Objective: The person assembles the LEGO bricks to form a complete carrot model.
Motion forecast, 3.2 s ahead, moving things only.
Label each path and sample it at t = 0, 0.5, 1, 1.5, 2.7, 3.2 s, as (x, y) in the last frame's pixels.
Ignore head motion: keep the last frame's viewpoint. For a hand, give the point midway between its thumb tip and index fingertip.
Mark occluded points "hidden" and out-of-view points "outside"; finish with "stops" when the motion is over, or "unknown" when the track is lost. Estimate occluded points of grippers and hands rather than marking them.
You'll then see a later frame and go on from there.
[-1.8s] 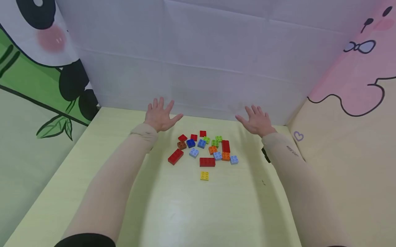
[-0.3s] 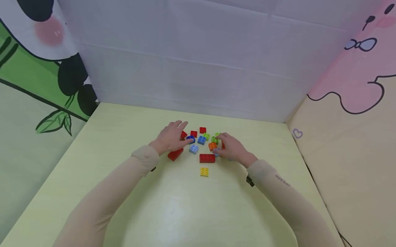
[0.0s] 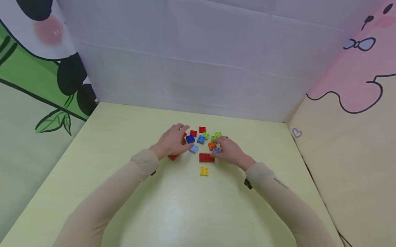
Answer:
left hand: (186, 136) (189, 152) (195, 164) stops
right hand: (206, 149) (202, 155) (202, 158) (201, 159) (203, 153) (205, 155)

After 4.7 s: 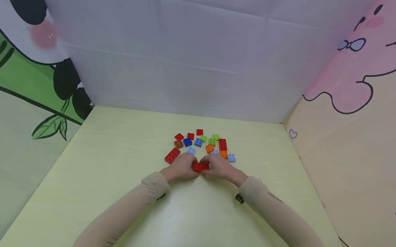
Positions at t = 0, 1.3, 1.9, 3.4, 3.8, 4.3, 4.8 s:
right hand: (195, 168) (194, 168) (194, 168) (200, 160) (204, 154) (216, 142) (216, 142)

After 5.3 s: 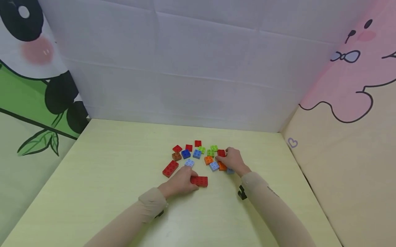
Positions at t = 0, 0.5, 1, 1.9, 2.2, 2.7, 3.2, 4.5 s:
long red brick: (222, 154) (223, 151) (221, 148) (212, 172) (210, 175) stops
right hand: (215, 155) (217, 152) (215, 149) (204, 174) (201, 178) (200, 178) (199, 179) (196, 179)

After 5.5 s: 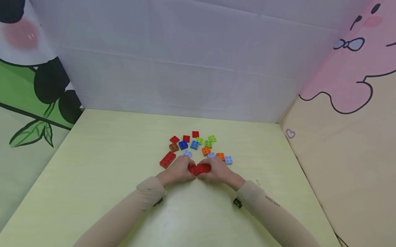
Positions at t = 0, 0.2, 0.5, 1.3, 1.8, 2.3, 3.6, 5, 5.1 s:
long red brick: (168, 160) (168, 160) (168, 160) (170, 157) (171, 158) (179, 160) (189, 166) stops
left hand: (192, 172) (190, 172) (187, 171) (167, 157) (166, 160) (176, 161) (189, 168) stops

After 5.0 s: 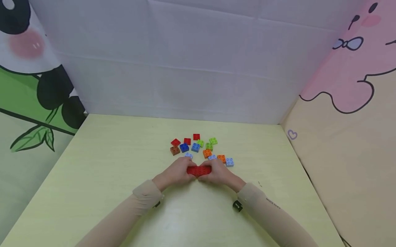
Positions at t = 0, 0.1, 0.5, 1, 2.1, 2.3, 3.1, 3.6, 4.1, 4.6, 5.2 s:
light blue square brick: (230, 163) (230, 163) (230, 163) (230, 163) (230, 163) (230, 163) (230, 162) (232, 160) (223, 161) (213, 166) (211, 167)
right hand: (192, 173) (192, 174) (192, 173) (192, 173) (206, 168) (216, 162) (221, 163) (223, 160) (215, 161) (204, 166) (202, 168)

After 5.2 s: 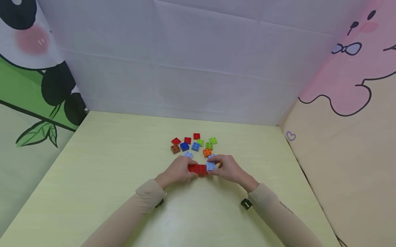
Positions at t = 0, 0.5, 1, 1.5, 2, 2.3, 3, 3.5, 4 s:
left hand: (193, 170) (193, 169) (193, 169) (193, 169) (193, 169) (193, 169) (193, 170) (191, 168) (170, 146)
right hand: (202, 167) (201, 167) (201, 168) (201, 168) (201, 169) (200, 168) (195, 169) stops

